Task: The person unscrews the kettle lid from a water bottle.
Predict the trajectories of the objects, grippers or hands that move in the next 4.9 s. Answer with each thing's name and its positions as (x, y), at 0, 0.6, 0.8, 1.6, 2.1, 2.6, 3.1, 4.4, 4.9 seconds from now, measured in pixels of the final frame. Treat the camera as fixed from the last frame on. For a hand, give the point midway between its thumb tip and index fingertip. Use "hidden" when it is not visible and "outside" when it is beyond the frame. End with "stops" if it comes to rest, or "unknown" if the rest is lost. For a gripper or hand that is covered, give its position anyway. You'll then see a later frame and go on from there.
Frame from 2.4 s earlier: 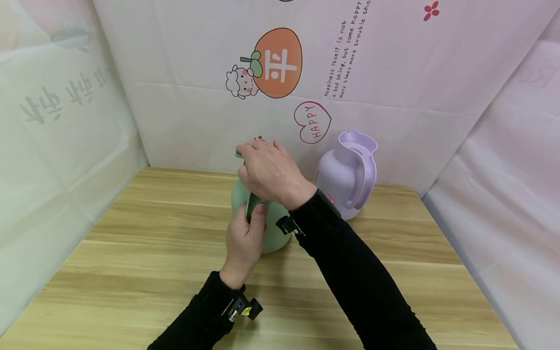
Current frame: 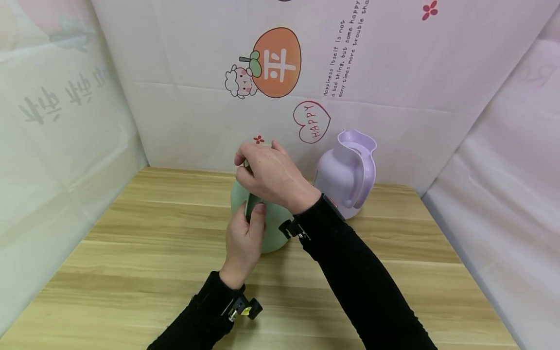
green and white kettle lid: (262, 161) (262, 161) (262, 161) (262, 161) (263, 161) (263, 160) (263, 159) (305, 134) (318, 151)
right hand: (249, 167) (248, 162) (250, 156) (257, 159) (256, 157) (256, 158) (254, 152) (297, 121) (312, 137)

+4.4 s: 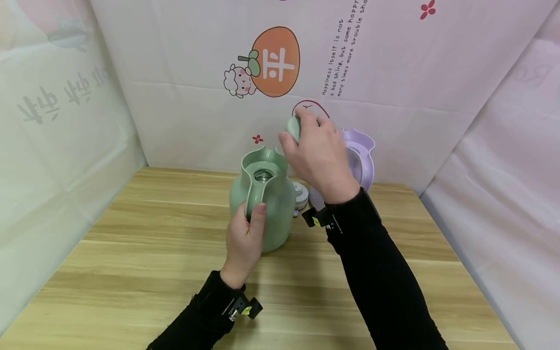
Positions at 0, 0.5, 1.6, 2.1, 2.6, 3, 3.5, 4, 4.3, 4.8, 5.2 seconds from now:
green thermos kettle: (263, 203) (263, 202) (263, 201) (263, 200) (260, 197) (252, 194) (243, 191) (238, 187) (234, 184) (228, 178) (225, 175)
green and white kettle lid: (304, 133) (317, 150) (316, 195) (310, 202) (308, 206) (306, 209) (303, 211) (299, 213) (297, 215) stops
left hand: (267, 214) (268, 212) (266, 211) (264, 210) (258, 205) (249, 201) (240, 197) (235, 190) (231, 187) (224, 179) (220, 175)
right hand: (296, 120) (311, 136) (314, 192) (315, 189) (316, 191) (315, 193) (312, 195) (308, 196) (306, 197) stops

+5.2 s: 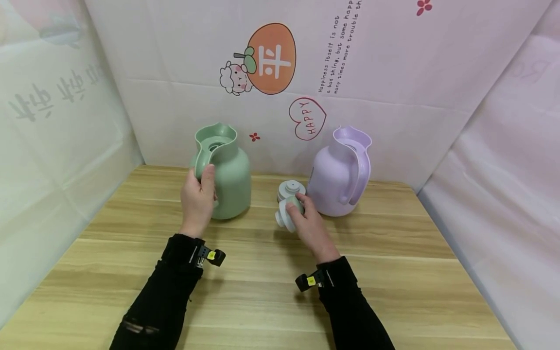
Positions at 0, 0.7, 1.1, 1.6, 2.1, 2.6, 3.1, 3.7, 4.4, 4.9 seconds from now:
green and white kettle lid: (290, 215) (287, 215) (284, 216) (271, 208) (265, 202) (264, 199) (260, 196) stops
left hand: (216, 172) (210, 166) (209, 165) (207, 164) (208, 168) stops
right hand: (298, 197) (297, 197) (295, 198) (282, 195) (276, 194) (278, 193) (277, 195) (270, 204) (267, 210) (266, 211)

